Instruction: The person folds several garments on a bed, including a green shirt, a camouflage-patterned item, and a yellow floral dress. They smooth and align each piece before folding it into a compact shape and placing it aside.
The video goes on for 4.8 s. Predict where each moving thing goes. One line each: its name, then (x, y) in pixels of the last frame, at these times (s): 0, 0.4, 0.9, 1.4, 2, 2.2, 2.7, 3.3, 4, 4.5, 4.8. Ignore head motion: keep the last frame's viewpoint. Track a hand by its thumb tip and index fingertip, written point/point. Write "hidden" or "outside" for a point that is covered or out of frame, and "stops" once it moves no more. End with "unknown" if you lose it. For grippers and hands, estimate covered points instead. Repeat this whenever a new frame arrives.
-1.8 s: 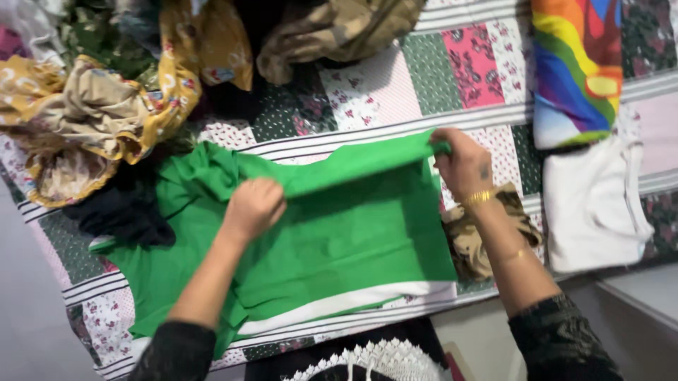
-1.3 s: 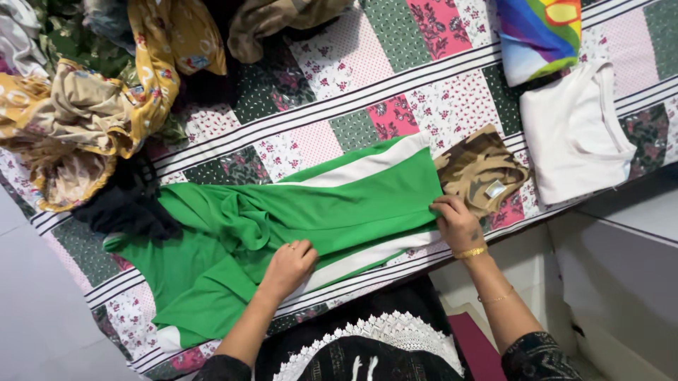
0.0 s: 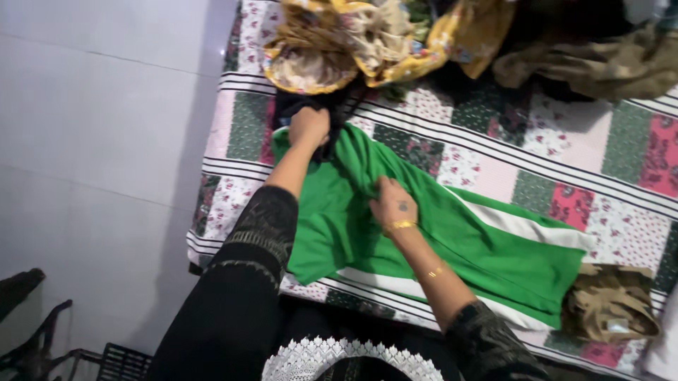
green shirt with white stripes: (408, 228) (391, 230) (416, 235) (422, 234) (425, 241) (408, 231) (421, 223) (485, 230) (440, 234) (426, 231) (438, 233)
small black garment: (309, 119) (266, 22) (242, 103) stops
left hand: (322, 107)/(322, 125) (275, 40)/(274, 52) (319, 148)/(318, 151) (276, 155)/(284, 153) (289, 155)/(282, 149) (338, 210)/(335, 203) (373, 218)/(388, 204) (378, 200)/(383, 193) (421, 253)/(418, 234) (411, 229)/(415, 193) (338, 225)/(310, 208)
right hand: (371, 201)/(377, 184) (328, 255)/(325, 239) (404, 244)/(408, 245) (349, 304)/(356, 285) (423, 266)/(426, 270) (481, 277)/(481, 279) (567, 296)/(583, 301) outside (577, 282)/(596, 264) (559, 256)/(596, 238) (552, 249)/(592, 234)

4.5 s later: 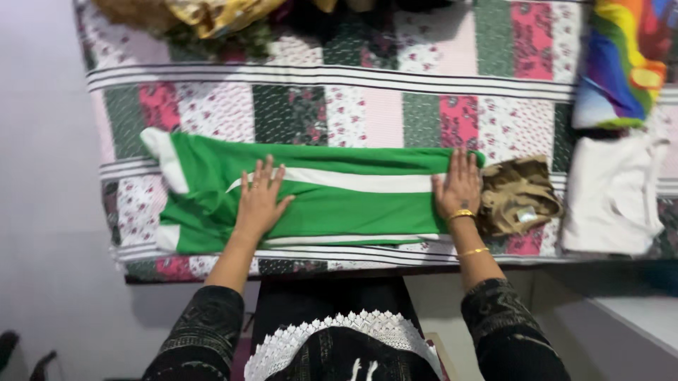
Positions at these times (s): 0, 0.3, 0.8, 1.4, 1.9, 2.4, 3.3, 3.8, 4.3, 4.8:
green shirt with white stripes: (318, 196) (330, 194) (331, 198) (328, 211) (315, 217) (328, 211) (333, 210) (324, 206) stops
left hand: (294, 198)/(283, 164) (226, 217)/(193, 210) (241, 237)/(236, 230) (232, 215)/(230, 208) (234, 211)/(235, 198) (211, 255)/(220, 250) (222, 267)/(228, 254) (210, 218)/(215, 214) (231, 162)/(228, 149) (181, 177)/(182, 170)
right hand: (436, 178)/(459, 152) (432, 174)/(454, 149) (254, 257)/(226, 240) (266, 215)/(270, 203) (205, 280)/(200, 274) (248, 292)/(247, 291) (267, 269)/(251, 251) (264, 262)/(276, 249) (298, 227)/(318, 224) (296, 178)/(307, 175)

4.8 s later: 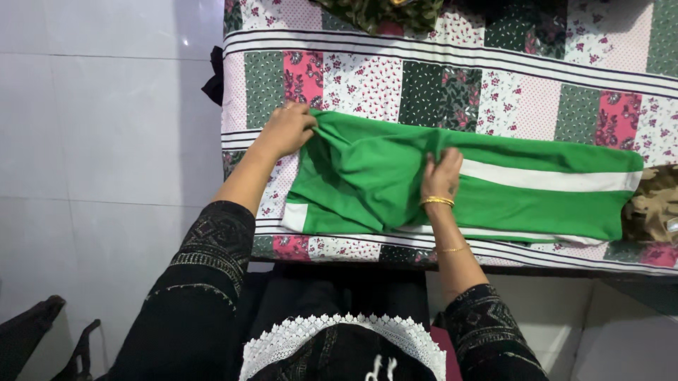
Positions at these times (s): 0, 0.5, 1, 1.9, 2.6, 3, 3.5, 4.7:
green shirt with white stripes: (458, 182) (458, 185) (458, 191) (434, 199) (449, 207) (398, 204) (395, 199) (464, 189)
left hand: (312, 135)/(313, 127) (315, 112)/(306, 108) (355, 141)/(343, 121) (392, 190)/(382, 151) (507, 209)/(497, 199) (378, 199)/(373, 186) (340, 188)/(323, 177) (383, 239)/(379, 220)
right hand: (430, 152)/(444, 151) (448, 176)/(468, 171) (427, 183)/(443, 159) (577, 214)/(613, 224) (515, 234)/(539, 204) (508, 211)/(504, 201) (455, 206)/(466, 197) (503, 209)/(510, 180)

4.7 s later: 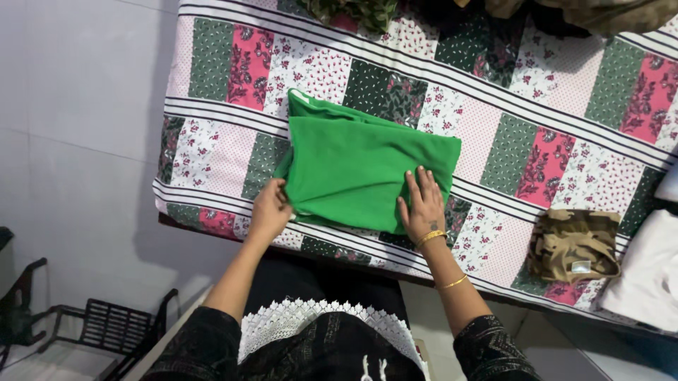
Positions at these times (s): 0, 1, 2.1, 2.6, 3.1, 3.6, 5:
green shirt with white stripes: (369, 171) (365, 167) (361, 173) (336, 174) (332, 168) (331, 220) outside
left hand: (284, 205)/(283, 186) (276, 195)/(273, 182) (338, 194)/(330, 154) (285, 164)/(290, 166) (304, 181)/(287, 158) (307, 174)/(333, 177) (550, 170)/(541, 168)
right hand: (401, 199)/(409, 171) (397, 196)/(408, 168) (425, 201)/(443, 186) (310, 185)/(330, 158) (353, 188)/(384, 182) (289, 254)/(310, 233) outside

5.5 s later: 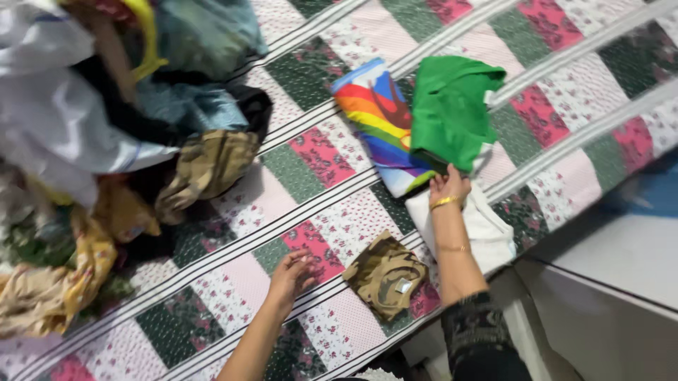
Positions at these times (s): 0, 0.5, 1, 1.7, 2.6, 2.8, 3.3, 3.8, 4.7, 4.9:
green shirt with white stripes: (453, 111) (453, 142) stops
camouflage shorts: (210, 169) (227, 176) (230, 325) outside outside outside outside outside outside outside
left hand: (305, 259)/(306, 253) (226, 307)/(237, 307) (201, 361)/(231, 342) outside outside outside outside outside outside outside
right hand: (451, 167)/(455, 170) (236, 195)/(221, 177) (220, 350)/(217, 337) outside outside outside outside outside outside outside

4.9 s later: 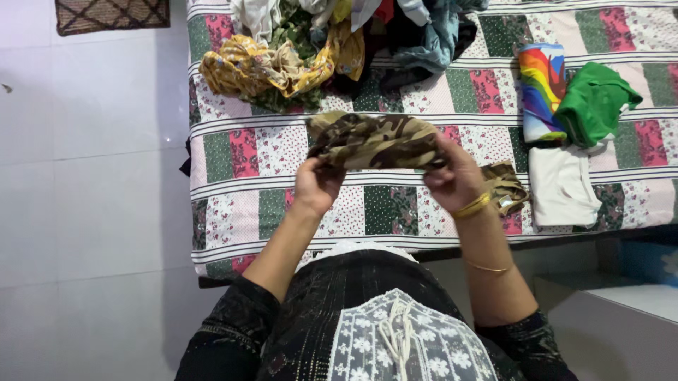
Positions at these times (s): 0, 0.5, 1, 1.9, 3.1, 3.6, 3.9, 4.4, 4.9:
camouflage shorts: (373, 143) (402, 155) (361, 171) (398, 177) (403, 207) (426, 193) (397, 178) (415, 168) (377, 161)
left hand: (319, 156)/(330, 147) (328, 147)/(358, 142) (355, 158)/(378, 154) (373, 171)/(384, 162) (405, 207)/(422, 205) (402, 203)/(416, 188) (373, 162)/(382, 157) (350, 145)/(354, 137) (384, 154)/(377, 137)
right hand: (440, 135)/(431, 138) (499, 128)/(497, 125) (377, 169)/(363, 171) (421, 144)/(429, 153) (413, 166)/(386, 163) (455, 159)/(414, 159) (421, 167)/(404, 161) (500, 160)/(517, 149) (393, 192)/(406, 164)

